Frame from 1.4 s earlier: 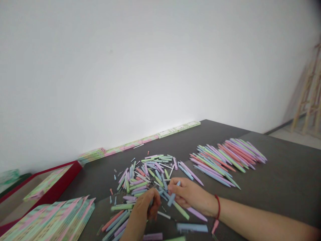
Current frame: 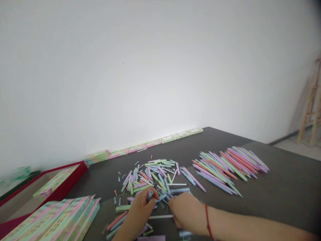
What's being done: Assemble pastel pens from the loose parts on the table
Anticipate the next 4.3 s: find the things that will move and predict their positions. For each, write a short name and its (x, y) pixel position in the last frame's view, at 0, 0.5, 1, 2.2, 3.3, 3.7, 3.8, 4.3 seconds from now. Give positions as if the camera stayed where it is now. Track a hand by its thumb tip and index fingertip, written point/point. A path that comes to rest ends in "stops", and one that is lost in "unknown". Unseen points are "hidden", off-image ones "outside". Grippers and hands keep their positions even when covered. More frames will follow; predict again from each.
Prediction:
blue pen lower barrel: (150, 195) (154, 201) (161, 207) hidden hidden hidden hidden (162, 198)
blue pen upper barrel with clicker: hidden hidden hidden hidden (178, 186) (178, 185) (180, 175) (168, 189)
white ink refill: (162, 217) (170, 200) (172, 206) (159, 191) (162, 189) (162, 189) (162, 190) hidden
left hand: (153, 201)/(156, 202) (152, 206)/(158, 207) (156, 213)/(162, 212) (153, 196)/(153, 206) (159, 196)/(159, 206) (160, 197)/(160, 207) (160, 197)/(160, 207) (162, 200)/(163, 210)
right hand: (176, 215)/(177, 213) (182, 201)/(186, 199) (182, 202)/(184, 202) (169, 204)/(168, 206) (169, 176)/(171, 180) (171, 171)/(171, 177) (176, 163)/(176, 172) (166, 181)/(167, 187)

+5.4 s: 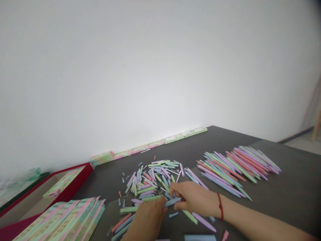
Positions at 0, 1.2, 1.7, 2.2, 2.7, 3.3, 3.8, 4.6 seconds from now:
blue pen lower barrel: (165, 205) (166, 210) (170, 216) (166, 210) stops
blue pen upper barrel with clicker: (173, 202) (171, 208) (171, 209) (171, 209) (172, 209) (174, 208) (171, 210) (171, 210)
left hand: (162, 208)/(165, 213) (165, 212)/(168, 206) (169, 219)/(173, 223) (166, 214)/(169, 212) (166, 214)/(168, 214) (166, 215)/(168, 214) (166, 215)/(169, 208) (165, 213)/(169, 208)
right hand: (174, 208)/(173, 202) (174, 214)/(179, 218) (174, 215)/(180, 229) (173, 208)/(178, 219) (173, 206)/(179, 214) (174, 216)/(174, 208) (174, 209)/(179, 222) (174, 211)/(177, 220)

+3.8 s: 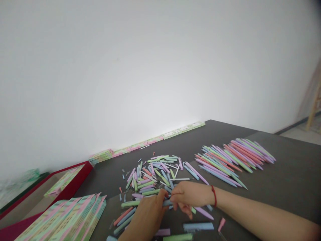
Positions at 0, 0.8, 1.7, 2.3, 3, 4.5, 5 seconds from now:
blue pen lower barrel: (165, 204) (165, 204) (204, 172) (207, 174) stops
blue pen upper barrel with clicker: (170, 202) (170, 202) (215, 180) (224, 183) stops
small blue clicker plunger: hidden hidden hidden hidden hidden (183, 182) (181, 191)
hollow blue pen barrel: (199, 227) (199, 227) (199, 227) (199, 227) (199, 227) (185, 215) (180, 217)
left hand: (165, 207)/(168, 200) (165, 205)/(168, 200) (152, 188)/(154, 191) (148, 202)/(152, 206) (163, 204)/(165, 206) (178, 219)/(183, 213) (175, 196)/(173, 200)
right hand: (173, 201)/(178, 213) (173, 203)/(176, 211) (221, 184)/(219, 180) (220, 211)/(208, 196) (186, 189)/(181, 189) (182, 186)/(184, 188) (179, 191)/(178, 193)

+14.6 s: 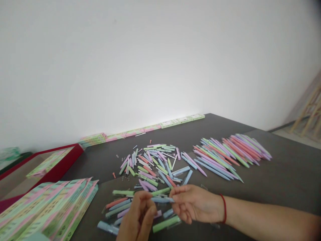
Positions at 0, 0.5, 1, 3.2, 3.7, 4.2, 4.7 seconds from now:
small blue clicker plunger: (171, 199) (178, 188) (182, 184) hidden hidden hidden hidden
hollow blue pen barrel: (169, 213) (169, 213) (178, 207) (163, 191) (176, 193) (153, 188) (146, 193)
right hand: (172, 199)/(171, 201) (181, 188)/(178, 187) (184, 181)/(183, 182) (175, 199)/(168, 192) (181, 188)/(170, 192) (191, 180)/(186, 178) (186, 179)/(185, 180)

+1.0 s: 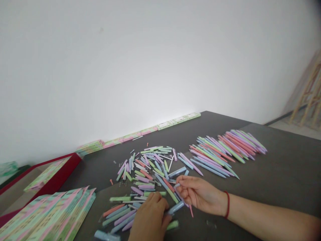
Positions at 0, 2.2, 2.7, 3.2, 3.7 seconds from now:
hollow blue pen barrel: (175, 209) (158, 195) (169, 195) (147, 192) (140, 198)
right hand: (179, 183)/(178, 183) (170, 202)/(163, 195) (174, 191)/(165, 195) (186, 181)/(182, 180) (182, 180)/(182, 180)

